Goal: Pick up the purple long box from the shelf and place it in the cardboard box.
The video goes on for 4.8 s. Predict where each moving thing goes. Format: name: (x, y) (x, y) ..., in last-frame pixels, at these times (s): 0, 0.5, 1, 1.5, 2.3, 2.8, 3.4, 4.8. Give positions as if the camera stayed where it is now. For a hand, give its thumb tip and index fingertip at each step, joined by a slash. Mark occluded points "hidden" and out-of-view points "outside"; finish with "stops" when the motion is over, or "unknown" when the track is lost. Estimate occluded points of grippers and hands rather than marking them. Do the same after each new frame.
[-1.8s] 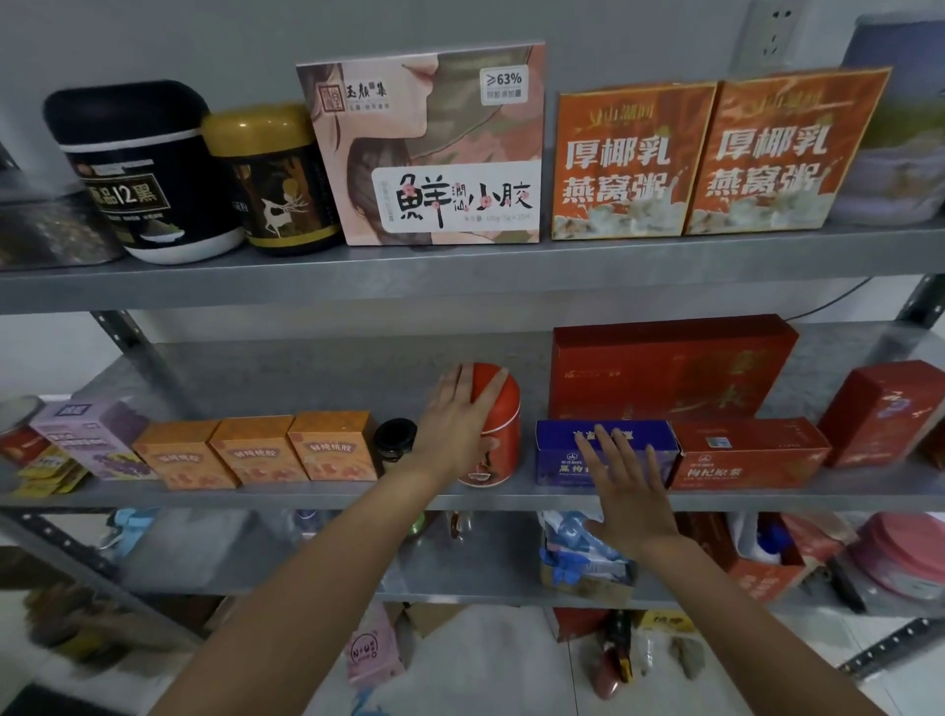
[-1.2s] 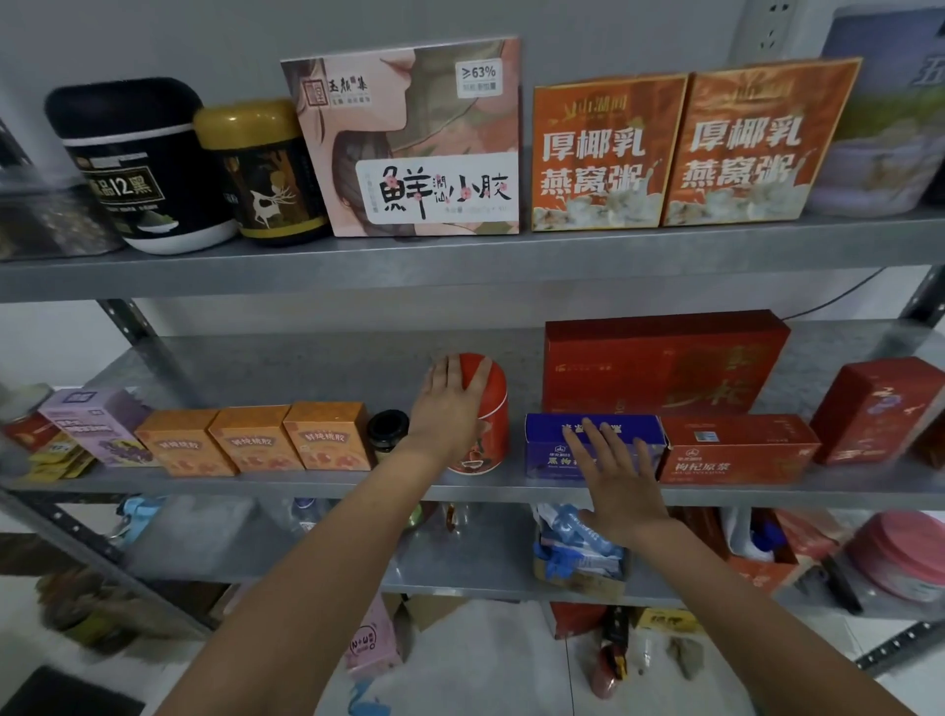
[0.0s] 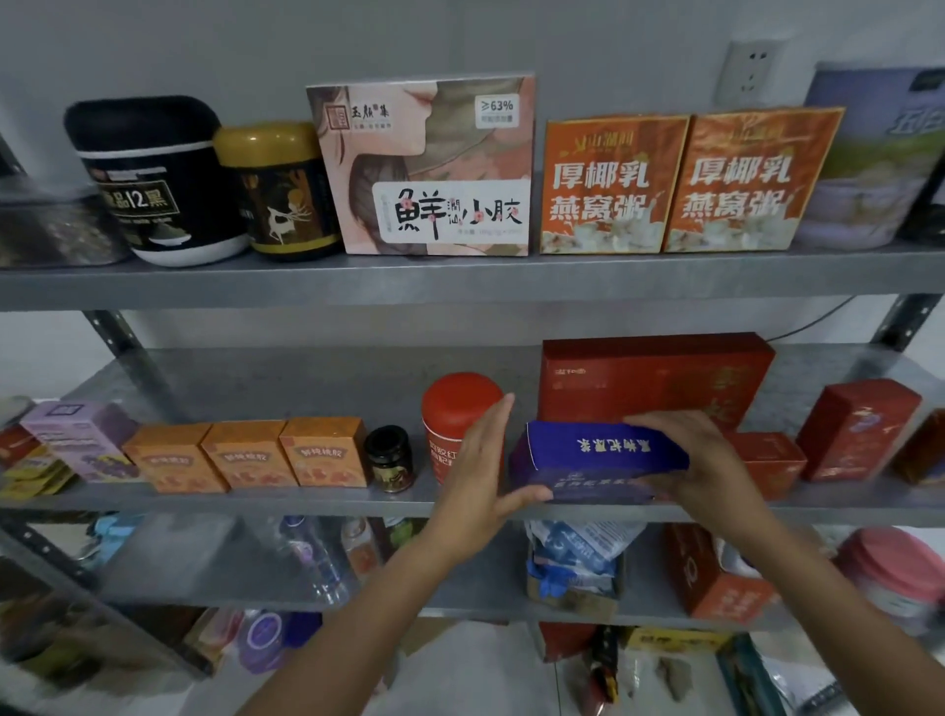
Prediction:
purple long box: (600, 461) (586, 490) (606, 506) (628, 507) (635, 491) (614, 508) (629, 532) (599, 474)
left hand: (562, 484)/(518, 394) (498, 418)/(521, 454) (515, 443)/(526, 451) (561, 483)/(539, 409) (568, 465)/(551, 415) (540, 441)/(542, 455) (571, 520)/(571, 512) (529, 450)/(519, 424)
right hand: (633, 483)/(625, 420) (627, 458)/(614, 449) (654, 470)/(645, 468) (682, 460)/(646, 479) (700, 497)/(674, 457) (667, 474)/(668, 435) (668, 454)/(673, 404) (667, 468)/(656, 440)

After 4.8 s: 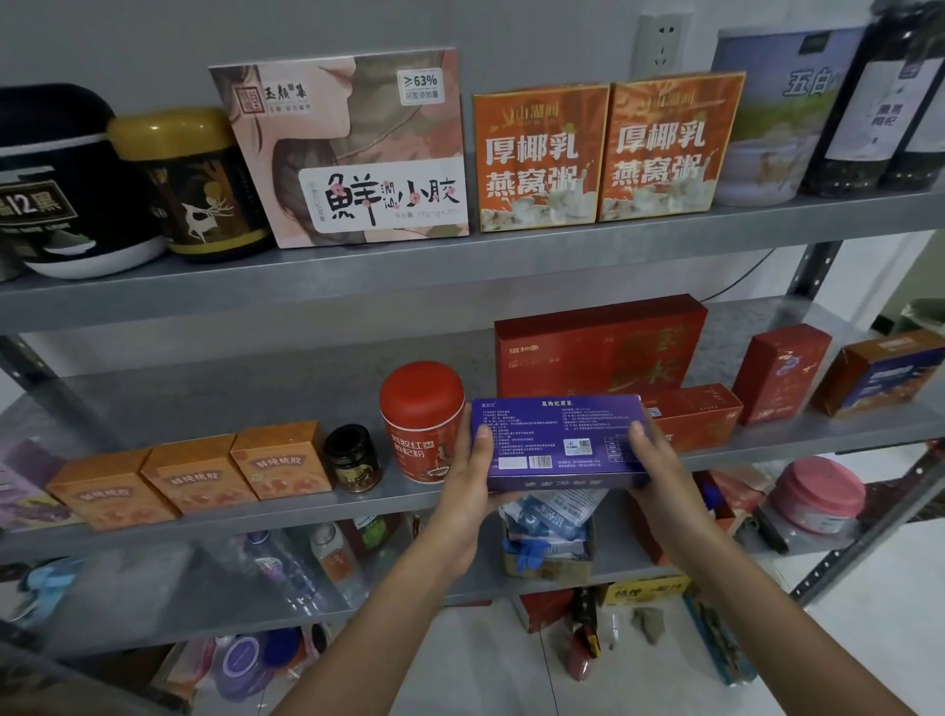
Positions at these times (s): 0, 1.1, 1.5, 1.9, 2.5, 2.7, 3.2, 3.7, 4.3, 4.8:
purple long box: (561, 441) (548, 463) (546, 448) (540, 447) (574, 439) (575, 432) (562, 428) (554, 428) (544, 432) (543, 432)
left hand: (492, 427)/(480, 404) (511, 472)/(516, 438) (481, 460)/(471, 421) (476, 438)/(465, 401) (513, 427)/(505, 401) (528, 454)/(531, 392) (507, 436)/(505, 397) (578, 436)/(562, 379) (562, 438)/(551, 389) (559, 433)/(549, 387)
right hand: (622, 426)/(610, 402) (588, 442)/(596, 400) (589, 457)/(601, 401) (580, 430)/(587, 411) (614, 426)/(619, 396) (621, 446)/(624, 397) (594, 432)/(595, 380) (644, 420)/(650, 369) (660, 436)/(659, 373) (679, 444)/(668, 379)

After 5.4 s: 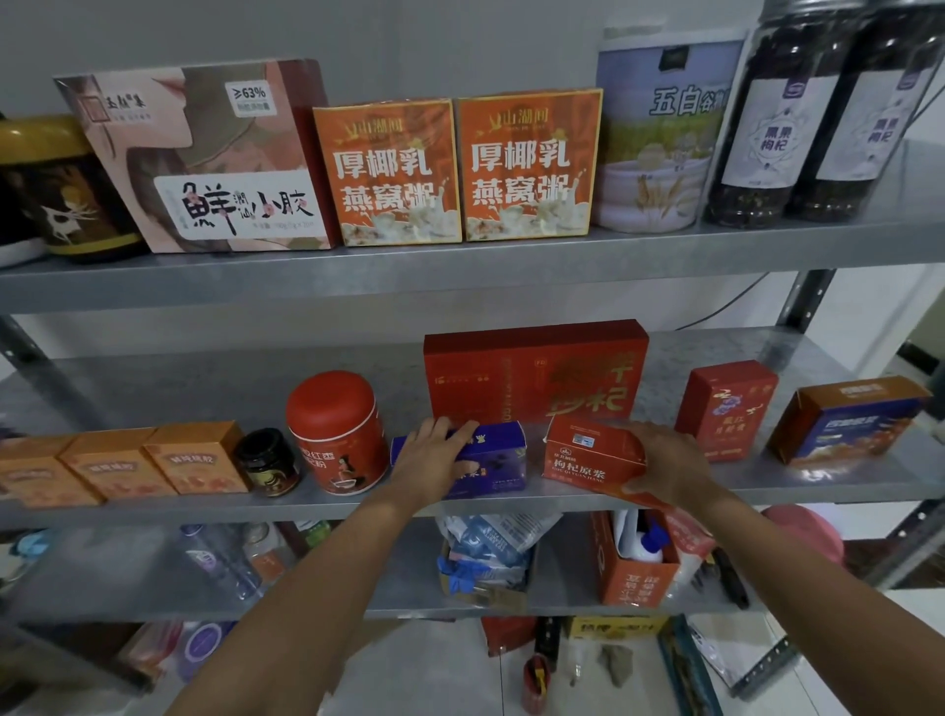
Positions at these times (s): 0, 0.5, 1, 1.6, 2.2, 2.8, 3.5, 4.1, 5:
purple long box: (459, 459) (491, 457) (501, 452) (517, 444) (511, 429) (495, 432) (495, 435) (464, 465) (576, 465)
left hand: (476, 454)/(474, 411) (473, 408)/(485, 443) (487, 428)/(498, 419) (488, 476)/(498, 421) (489, 462)/(489, 407) (475, 460)/(473, 406) (472, 462)/(477, 406) (472, 452)/(478, 428) (488, 436)/(512, 414)
right hand: (613, 487)/(611, 415) (614, 481)/(617, 414) (587, 402)/(572, 385) (542, 465)/(547, 396) (551, 438)/(564, 435) (537, 452)/(527, 436) (520, 447)/(523, 389) (496, 454)/(511, 393) (624, 456)/(616, 471)

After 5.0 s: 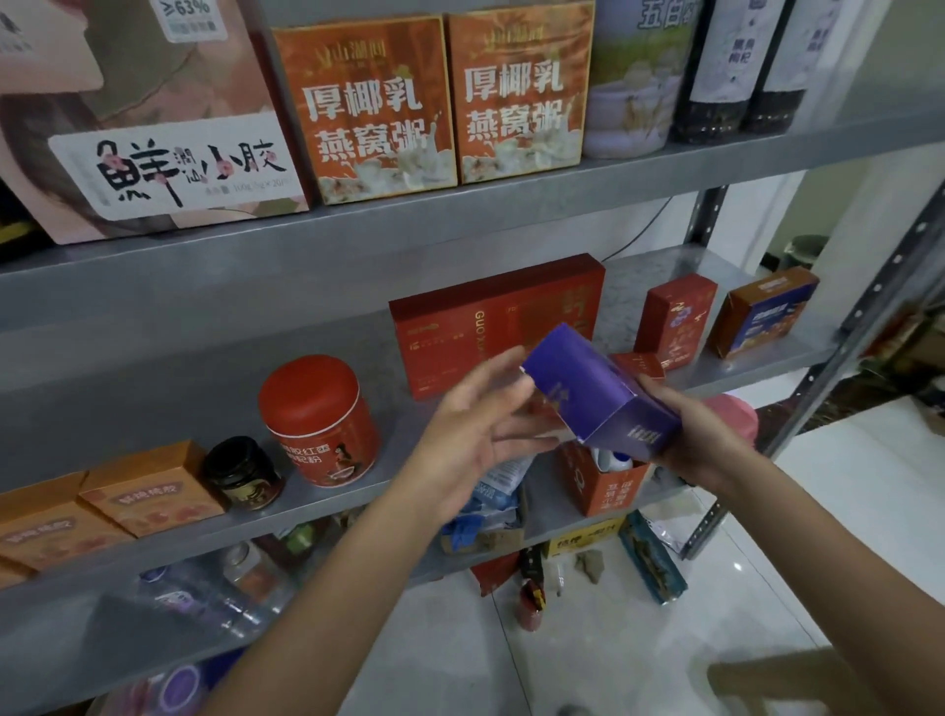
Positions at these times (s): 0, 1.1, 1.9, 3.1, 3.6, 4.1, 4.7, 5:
purple long box: (600, 393) (652, 458) (886, 510) outside outside outside outside outside
left hand: (532, 381)/(536, 357) (553, 415)/(577, 418) (718, 427)/(750, 429) (765, 417)/(791, 417) (785, 405)/(791, 402) (802, 403)/(809, 406) (840, 417)/(869, 420) (863, 414)/(874, 417)
right hand: (632, 376)/(618, 393) (754, 464)/(762, 409) outside outside outside outside outside outside

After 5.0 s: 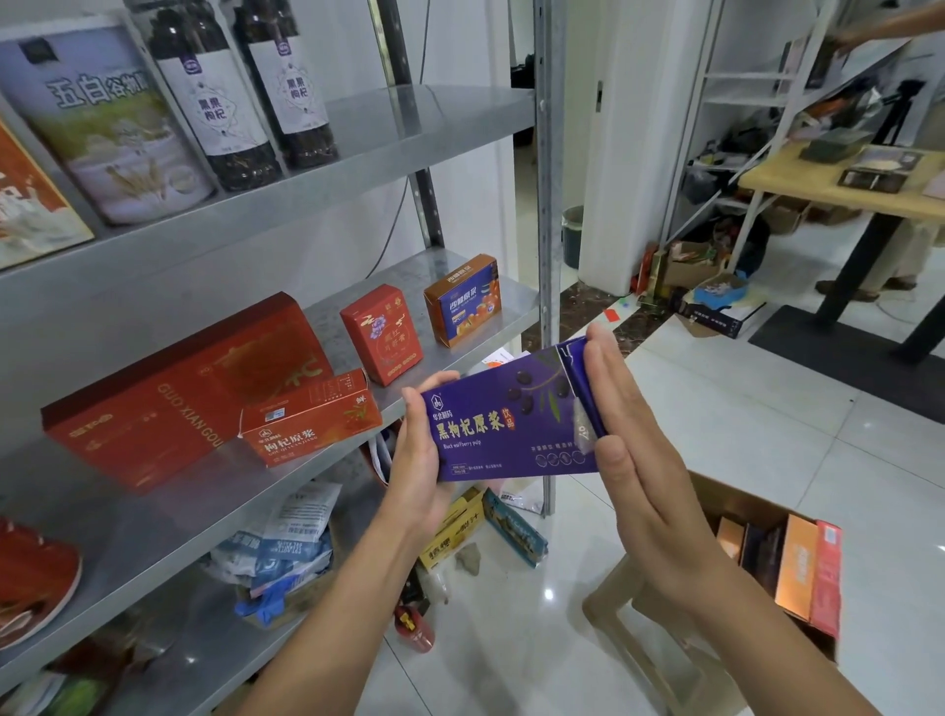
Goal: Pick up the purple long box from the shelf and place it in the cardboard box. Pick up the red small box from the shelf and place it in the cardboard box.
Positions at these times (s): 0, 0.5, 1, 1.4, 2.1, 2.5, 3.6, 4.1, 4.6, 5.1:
purple long box: (511, 416) (587, 420) (697, 466) (760, 547) (720, 541) (705, 543) (686, 540) stops
red small goji juice box: (310, 418) (310, 418) (310, 418) (310, 418) (310, 418) (310, 418) (310, 418) (310, 418) (310, 418) (271, 438)
left hand: (417, 388)/(463, 379) (494, 395)/(518, 393) (626, 405)/(621, 410) (737, 458)/(732, 452) (668, 516)/(655, 478) (673, 517)/(662, 481) (657, 501)/(635, 456) (454, 426)/(425, 385) (278, 494)/(257, 439) (230, 517)/(198, 484)
right hand: (597, 433)/(595, 335) (699, 422)/(665, 341) (794, 452)/(780, 433) (779, 557)/(778, 521) (709, 529)/(768, 519) (696, 540)/(740, 515) (686, 514)/(712, 494) (538, 388)/(554, 345) (302, 469)/(295, 383) (289, 458)/(297, 406)

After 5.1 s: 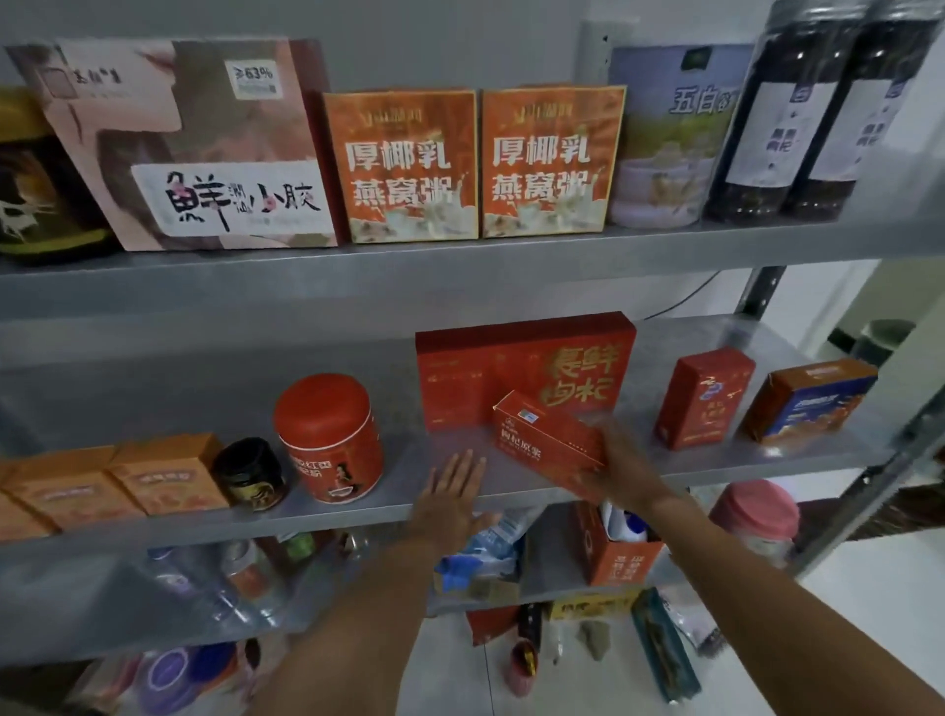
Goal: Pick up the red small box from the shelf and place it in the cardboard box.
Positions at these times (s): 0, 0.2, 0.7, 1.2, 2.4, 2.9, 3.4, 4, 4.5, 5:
red small goji juice box: (552, 444) (558, 448) (566, 481) (685, 485) (757, 453) (743, 484) (762, 474) (717, 480) (788, 531) outside
left hand: (504, 502)/(479, 451) (504, 500)/(478, 453) (520, 438)/(511, 424) (639, 431)/(624, 415) (785, 507)/(719, 392) (751, 493)/(710, 426) (713, 489)/(684, 390) (663, 456)/(669, 461) (746, 477)/(733, 443) outside
right hand: (572, 478)/(588, 428) (575, 479)/(584, 427) (582, 508)/(581, 458) (743, 497)/(711, 470) outside/(861, 453) (852, 500)/(859, 453) (826, 542)/(877, 467) (883, 513)/(930, 449) (931, 584)/(909, 539) outside

